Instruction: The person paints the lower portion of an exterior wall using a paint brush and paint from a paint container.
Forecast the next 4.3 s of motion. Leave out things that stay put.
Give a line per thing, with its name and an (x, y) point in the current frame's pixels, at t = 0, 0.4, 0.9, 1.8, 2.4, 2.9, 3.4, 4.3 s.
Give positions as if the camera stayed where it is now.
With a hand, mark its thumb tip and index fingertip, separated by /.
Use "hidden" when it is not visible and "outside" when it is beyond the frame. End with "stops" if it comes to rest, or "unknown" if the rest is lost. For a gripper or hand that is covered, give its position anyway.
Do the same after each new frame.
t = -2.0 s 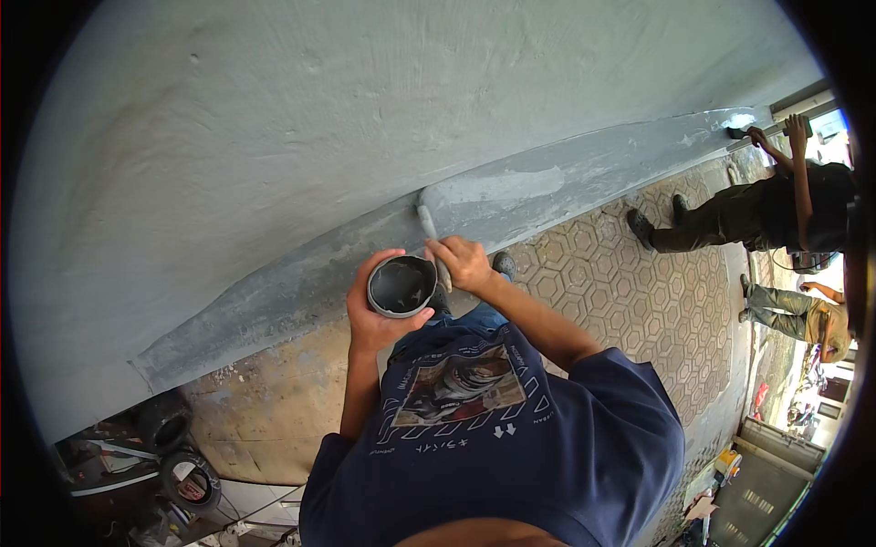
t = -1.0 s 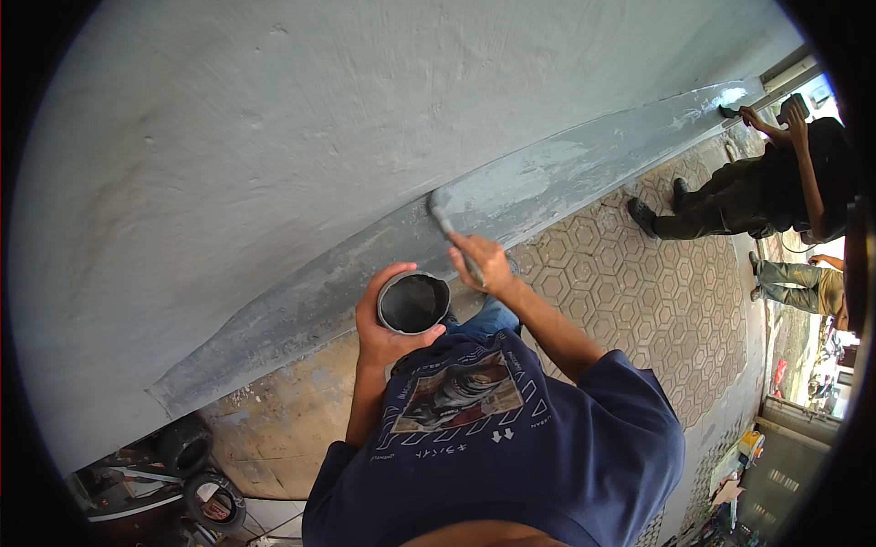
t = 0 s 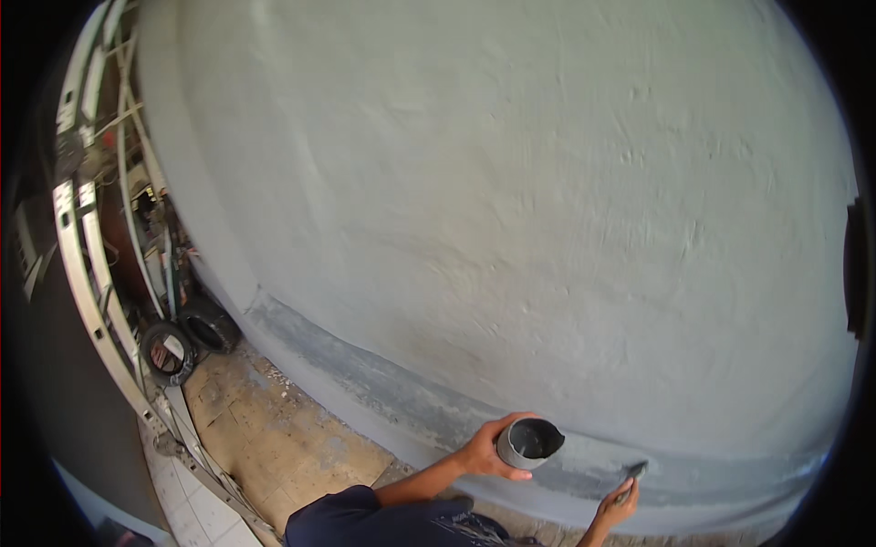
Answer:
small grey paint container: (528, 443) (590, 476) (556, 445) (592, 492) (592, 480) (590, 488) (562, 511) (539, 479)
grey paint brush: (631, 483) (640, 467) (640, 469) (641, 471) (648, 483) (655, 493) (694, 501) (712, 497)
left hand: (529, 475)/(540, 421) (599, 505)/(592, 459) (554, 477)/(535, 444) (594, 534)/(569, 476) (592, 492)/(569, 436) (594, 519)/(601, 468) (577, 538)/(571, 484) (551, 508)/(551, 451)
right hand: (629, 483)/(638, 481) (636, 475)/(639, 475) (649, 488)/(638, 484) (636, 487)/(633, 482) (663, 489)/(657, 489) (663, 493)/(652, 506) (695, 501)/(687, 515) (710, 498)/(704, 509)

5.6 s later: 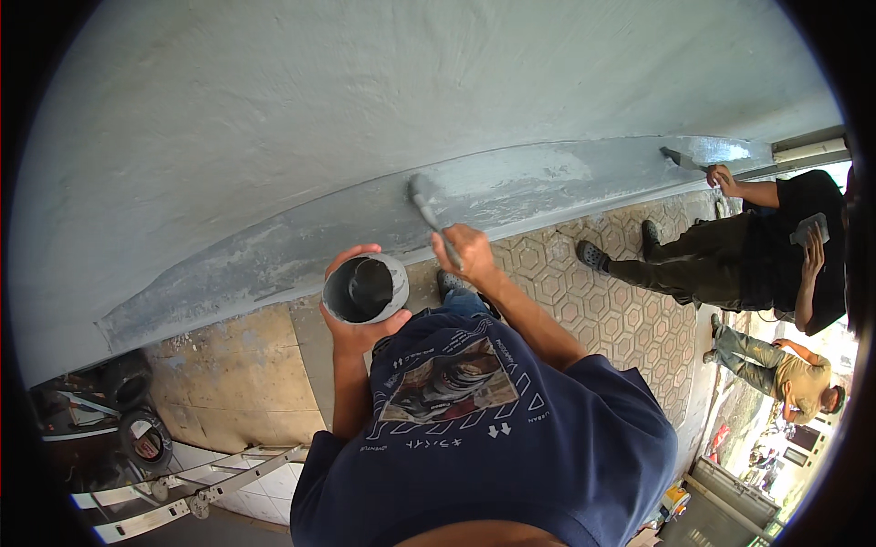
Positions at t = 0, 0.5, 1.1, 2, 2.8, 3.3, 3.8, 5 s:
small grey paint container: (365, 289) (347, 299) (284, 324) (354, 332) (337, 308) (374, 283) (404, 275) (440, 290)
grey paint brush: (434, 223) (597, 189) (394, 258) (394, 270) (471, 221) (533, 191) (521, 186) (565, 212)
left hand: (409, 312)/(362, 250) (391, 321)/(341, 261) (316, 350)/(276, 287) (385, 361)/(339, 295) (371, 334)/(330, 266) (408, 311)/(366, 237) (441, 303)/(400, 233) (466, 317)/(435, 245)
right hand: (437, 234)/(448, 243) (602, 194)/(601, 206) (406, 269)/(413, 277) (409, 273)/(420, 278) (466, 237)/(474, 249) (544, 202)/(548, 213) (519, 197)/(527, 208) (579, 213)/(580, 227)

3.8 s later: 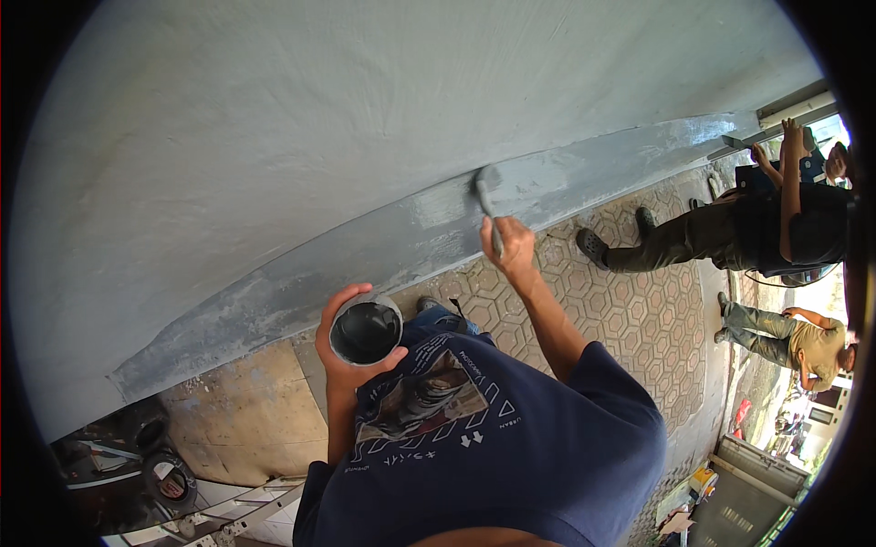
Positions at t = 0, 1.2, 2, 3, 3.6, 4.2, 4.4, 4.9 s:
small grey paint container: (365, 330) (401, 341) (394, 351) (423, 356) (409, 366) (365, 395) (321, 400) (275, 416)
grey paint brush: (489, 209) (540, 229) (496, 254) (565, 247) (562, 241) (417, 307) (499, 280) (349, 335)
left hand: (405, 352)/(357, 290) (432, 363)/(390, 298) (428, 372)/(384, 309) (448, 381)/(419, 313) (432, 390)/(398, 326) (385, 419)/(353, 359) (346, 425)/(312, 368) (295, 436)/(264, 386)
right hand: (488, 221)/(497, 232) (555, 228)/(558, 242) (512, 258)/(519, 271) (570, 256)/(571, 267) (566, 250)/(566, 262) (428, 321)/(435, 329) (501, 293)/(504, 305) (360, 343)/(371, 352)

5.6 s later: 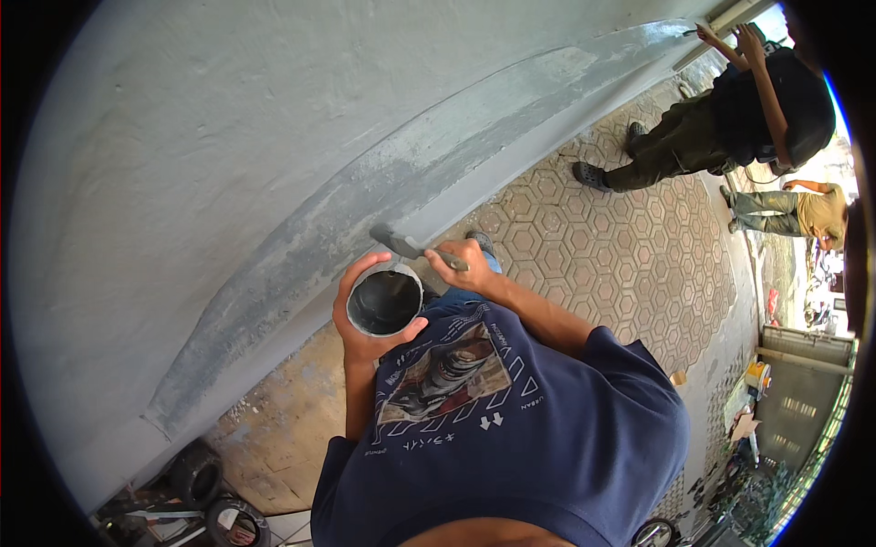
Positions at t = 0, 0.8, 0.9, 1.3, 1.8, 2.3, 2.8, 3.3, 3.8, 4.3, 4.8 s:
small grey paint container: (385, 299) (382, 314) (383, 316) (375, 318) (373, 311) (366, 321) (350, 331) (357, 336) (337, 343) (304, 333) (333, 281)
grey paint brush: (418, 252) (401, 244) (414, 232) (534, 157) (465, 198) (413, 199) (473, 142) (349, 225) (478, 124) (358, 199) (405, 164)
left hand: (426, 320)/(374, 256) (423, 334)/(371, 272) (422, 334)/(369, 273) (414, 335)/(360, 279) (414, 331)/(361, 270) (405, 339)/(350, 282) (394, 344)/(331, 296) (397, 348)/(338, 303) (376, 353)/(310, 318) (346, 340)/(276, 318) (380, 288)/(305, 253)
right hand: (436, 244)/(445, 252) (416, 246)/(426, 250) (425, 238)/(434, 241) (541, 156)/(545, 169) (476, 204)/(484, 213) (407, 213)/(421, 215) (484, 151)/(493, 159) (347, 238)/(361, 236) (486, 124)/(496, 131) (357, 202)/(375, 201) (420, 155)/(434, 165)

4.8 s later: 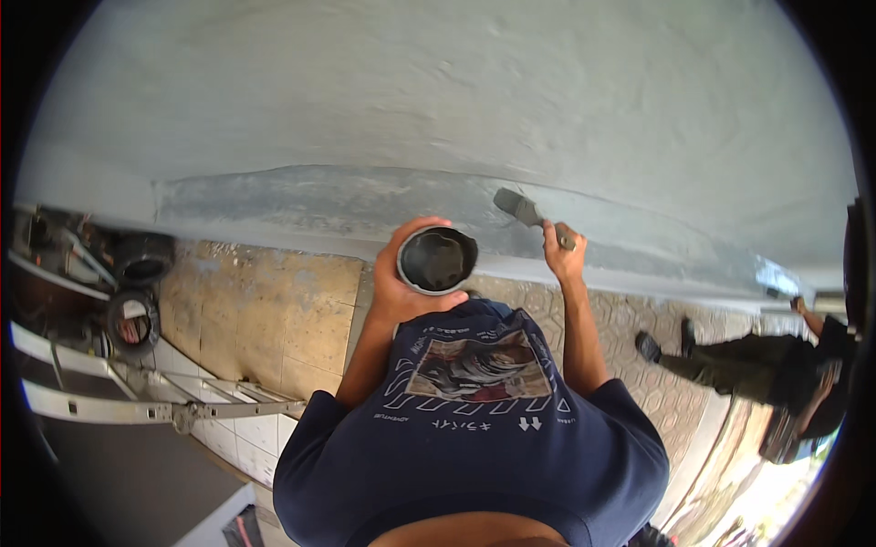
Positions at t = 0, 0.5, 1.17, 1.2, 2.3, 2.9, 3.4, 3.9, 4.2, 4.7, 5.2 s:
small grey paint container: (437, 260) (446, 272) (417, 275) (419, 276) (378, 281) (337, 276) (345, 277) (353, 277) (363, 277) (349, 265) (359, 272)
grey paint brush: (535, 219) (609, 241) (594, 265) (603, 268) (573, 238) (362, 211) (530, 228) (371, 223) (513, 241) (425, 239) (583, 274)
left hand: (462, 295)/(436, 222) (470, 310)/(450, 237) (430, 309)/(420, 236) (430, 311)/(420, 238) (389, 313)/(381, 241) (356, 307)/(342, 238) (356, 309)/(345, 239) (363, 312)/(358, 239) (369, 313)/(372, 240) (364, 304)/(365, 230) (371, 309)/(368, 235)
right hand: (551, 223)/(552, 238) (605, 247)/(606, 258) (599, 272)/(599, 283) (602, 273)/(602, 284) (572, 242)/(570, 258) (368, 226)/(375, 232) (524, 233)/(527, 244) (385, 241)/(391, 247) (516, 249)/(516, 260) (427, 245)/(429, 257) (589, 273)/(585, 289)

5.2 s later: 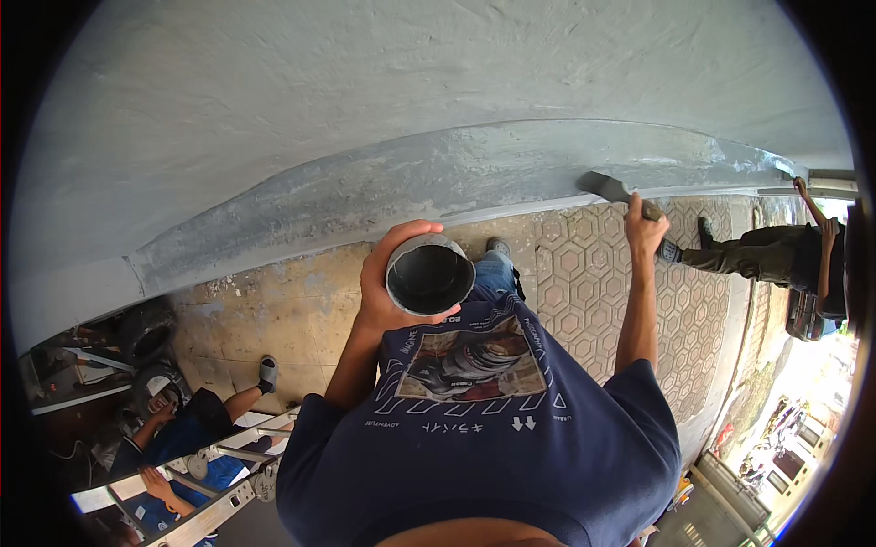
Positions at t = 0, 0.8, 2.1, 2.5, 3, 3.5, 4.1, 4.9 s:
small grey paint container: (430, 275) (427, 245) (519, 222) (489, 225) (444, 239) (454, 257) (444, 281) (478, 287)
grey paint brush: (623, 196) (501, 172) (587, 162) (579, 179) (550, 179) (482, 191) (600, 168) (594, 157)
left hand: (457, 311)/(427, 227) (470, 279)/(402, 213) (547, 258)/(494, 193) (510, 265)/(467, 196) (458, 283)/(433, 200) (466, 297)/(443, 220) (456, 315)/(435, 241) (481, 326)/(479, 245)
right hand: (630, 194)/(628, 210) (481, 169)/(494, 182) (598, 156)/(602, 171) (558, 175)/(568, 175) (566, 180)/(566, 193) (490, 204)/(496, 211) (599, 175)/(599, 183) (597, 163)/(599, 173)

